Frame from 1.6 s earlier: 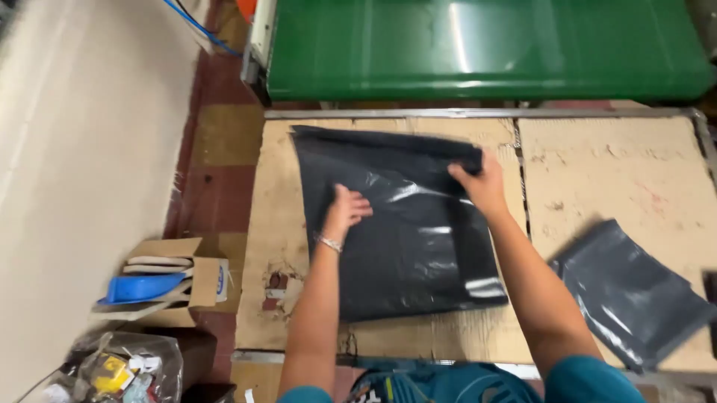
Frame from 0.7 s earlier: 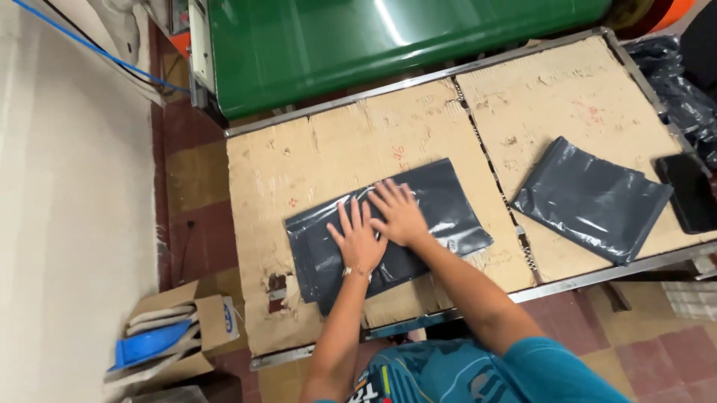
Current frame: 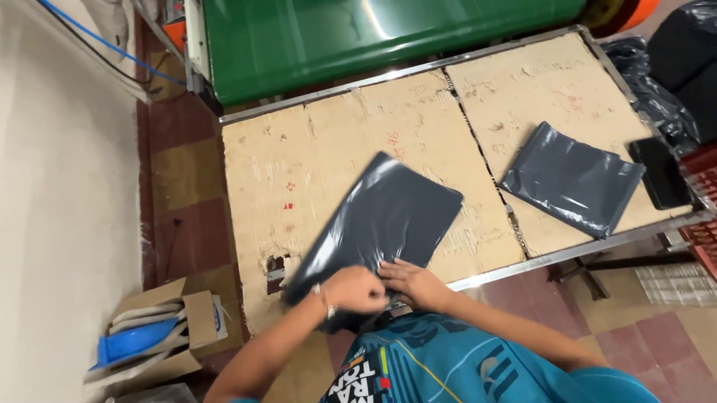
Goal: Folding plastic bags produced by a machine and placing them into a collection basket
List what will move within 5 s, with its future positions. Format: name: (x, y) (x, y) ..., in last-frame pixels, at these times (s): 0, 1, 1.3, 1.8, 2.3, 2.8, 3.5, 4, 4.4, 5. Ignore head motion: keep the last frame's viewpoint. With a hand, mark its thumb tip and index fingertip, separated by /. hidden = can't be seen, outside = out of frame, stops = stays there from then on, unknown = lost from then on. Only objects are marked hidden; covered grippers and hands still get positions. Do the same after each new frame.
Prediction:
black plastic bag: (375, 235) (407, 220) (408, 220) (519, 205) (591, 169) (601, 159) (610, 170) outside outside outside
left hand: (387, 303)/(374, 304) (364, 205)/(346, 211) (372, 204)/(360, 200) (465, 195)/(448, 186) (554, 145)/(535, 143) (584, 155)/(562, 126) (595, 141)/(557, 130) outside (667, 173)/(638, 157) (623, 210)/(595, 193)
right hand: (392, 295)/(380, 282) (445, 242)/(440, 249) (437, 249)/(441, 249) (578, 215)/(576, 209) (651, 176)/(660, 171) (582, 203)/(605, 162) (610, 171)/(641, 122) outside outside outside

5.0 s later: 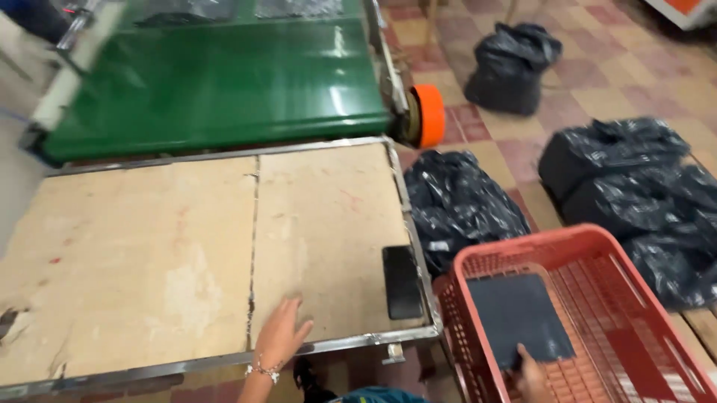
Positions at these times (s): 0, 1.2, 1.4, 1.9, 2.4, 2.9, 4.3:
left hand: (313, 322)/(300, 300) (299, 319)/(285, 294) (286, 329)/(275, 309) (203, 302)/(197, 290) (219, 287)/(210, 273) (201, 313)/(189, 293) outside
right hand: (518, 341)/(522, 344) (382, 287)/(404, 263) (378, 283)/(417, 261) (368, 276)/(406, 257) (366, 280)/(404, 258) (367, 284)/(404, 262) outside

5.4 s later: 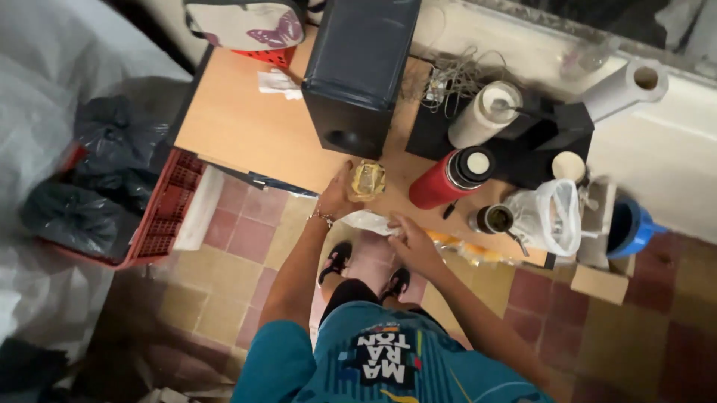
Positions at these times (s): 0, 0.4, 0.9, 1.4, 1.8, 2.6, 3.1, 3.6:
yellow cracker packet: (366, 180) (351, 166) (339, 160) (359, 162) (359, 147) (374, 177) (377, 154) (381, 156)
left hand: (367, 207)/(351, 159) (365, 203)/(366, 166) (356, 182)/(359, 157) (364, 189)/(374, 161) (355, 183)/(374, 153) (367, 205)/(381, 166) (375, 198)/(383, 158) (370, 190)/(375, 153)
right hand: (389, 240)/(391, 213) (371, 196)/(371, 185) (379, 195)/(378, 198) (382, 191)/(387, 179) (374, 192)/(378, 181) (383, 180)/(384, 183) (386, 184)/(387, 172) (399, 183)/(403, 178)

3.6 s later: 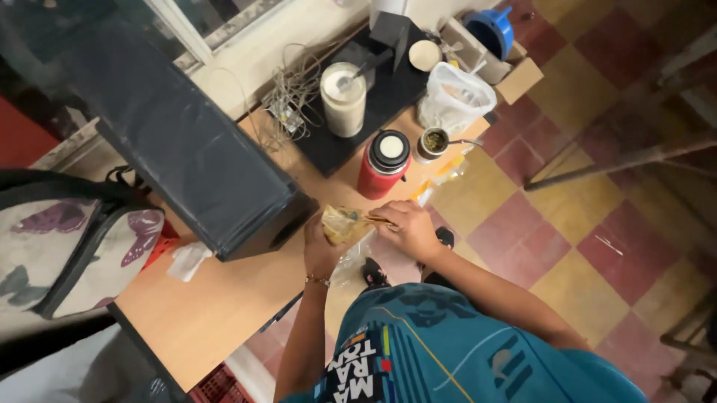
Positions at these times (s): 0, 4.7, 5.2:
small stack of crackers: (381, 221) outside outside
right hand: (375, 224)/(372, 216) outside outside

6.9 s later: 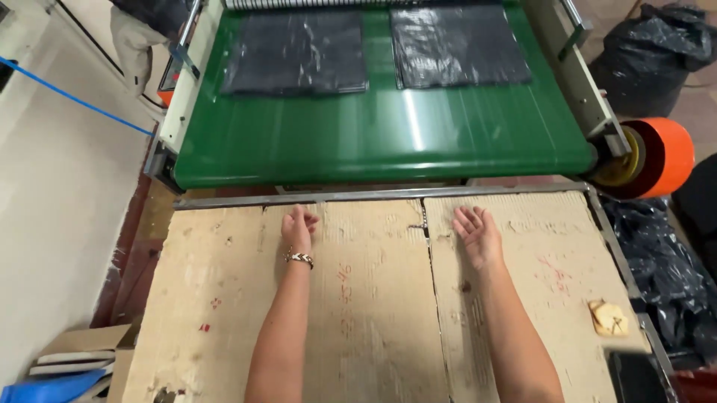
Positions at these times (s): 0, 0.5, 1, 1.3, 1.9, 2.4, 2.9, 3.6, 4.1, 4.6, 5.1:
black plastic bag: (297, 53) (285, 131) (242, 341) outside (264, 306) (256, 319) (262, 318) (258, 324) (259, 317) (263, 322) (243, 337)
black plastic bag: (459, 47) (470, 111) (477, 254) stops
left hand: (298, 205)/(303, 213) (266, 214)/(281, 227) outside outside (182, 358)/(156, 356) (180, 385)/(175, 384) (191, 392)/(185, 381) (200, 401)/(195, 396) outside outside outside
right hand: (486, 209)/(474, 207) (467, 208)/(471, 215) outside outside (346, 272)/(358, 264) (362, 364)/(377, 332) (354, 370)/(375, 357) (352, 397)/(384, 378) (356, 376)/(380, 361) (367, 371)/(380, 369) (329, 398)/(340, 374)

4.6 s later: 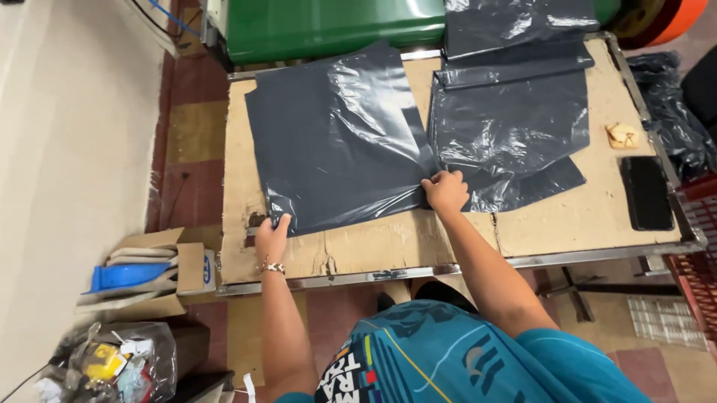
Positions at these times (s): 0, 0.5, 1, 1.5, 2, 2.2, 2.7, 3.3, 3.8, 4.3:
black plastic bag: (338, 140) (330, 142) (327, 145) (333, 151) (341, 178) (338, 176) (337, 178) (350, 204) (316, 192) (316, 192)
black plastic bag: (513, 98) (513, 98) (513, 98) (513, 98) (513, 98) (513, 98) (513, 98) (513, 98) (500, 113) (494, 114)
left hand: (287, 219)/(283, 227) (297, 212)/(275, 204) (337, 159)/(328, 137) (312, 121)/(320, 126) (240, 150)/(247, 162) (269, 162)/(253, 156) (322, 212)/(290, 177) (310, 201)/(312, 213) (282, 173)/(271, 166) (458, 149)/(430, 152)
right hand: (424, 180)/(433, 181) (398, 192)/(407, 170) (341, 141)/(334, 121) (369, 84)/(377, 74) (405, 159)/(404, 159) (415, 155)/(403, 156) (373, 153)/(382, 123) (362, 247)/(355, 242) (481, 190)/(475, 194) (582, 119)/(582, 128)

